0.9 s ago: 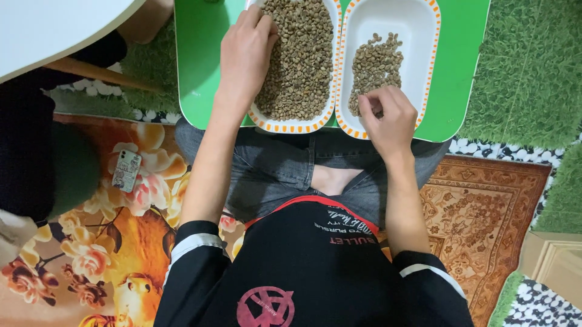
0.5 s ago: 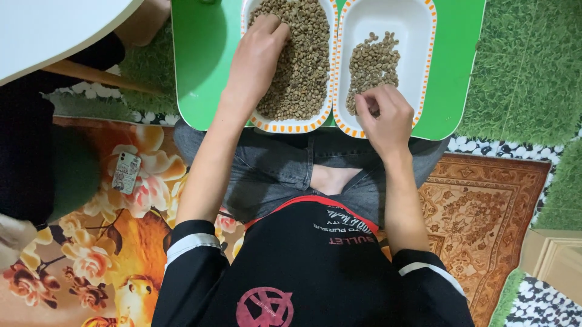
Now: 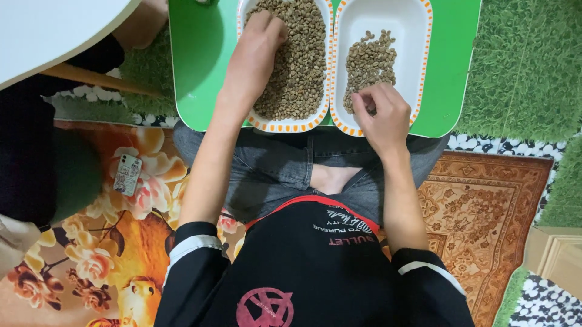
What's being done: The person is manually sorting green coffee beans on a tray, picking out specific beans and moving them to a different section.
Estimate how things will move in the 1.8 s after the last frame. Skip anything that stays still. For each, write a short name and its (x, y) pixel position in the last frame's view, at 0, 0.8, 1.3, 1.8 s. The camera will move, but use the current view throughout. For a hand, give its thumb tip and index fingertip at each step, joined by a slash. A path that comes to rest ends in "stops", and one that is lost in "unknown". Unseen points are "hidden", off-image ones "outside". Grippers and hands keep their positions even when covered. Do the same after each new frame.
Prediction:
green coffee bean: hidden (364, 88) (346, 80) (321, 77)
left hand: (282, 39)/(281, 36) (363, 90)/(364, 87) (339, 82)/(335, 79) (314, 82)/(313, 81)
right hand: (357, 95)/(360, 99) (360, 94)/(365, 91) (353, 84)/(356, 81) (328, 82)/(327, 85)

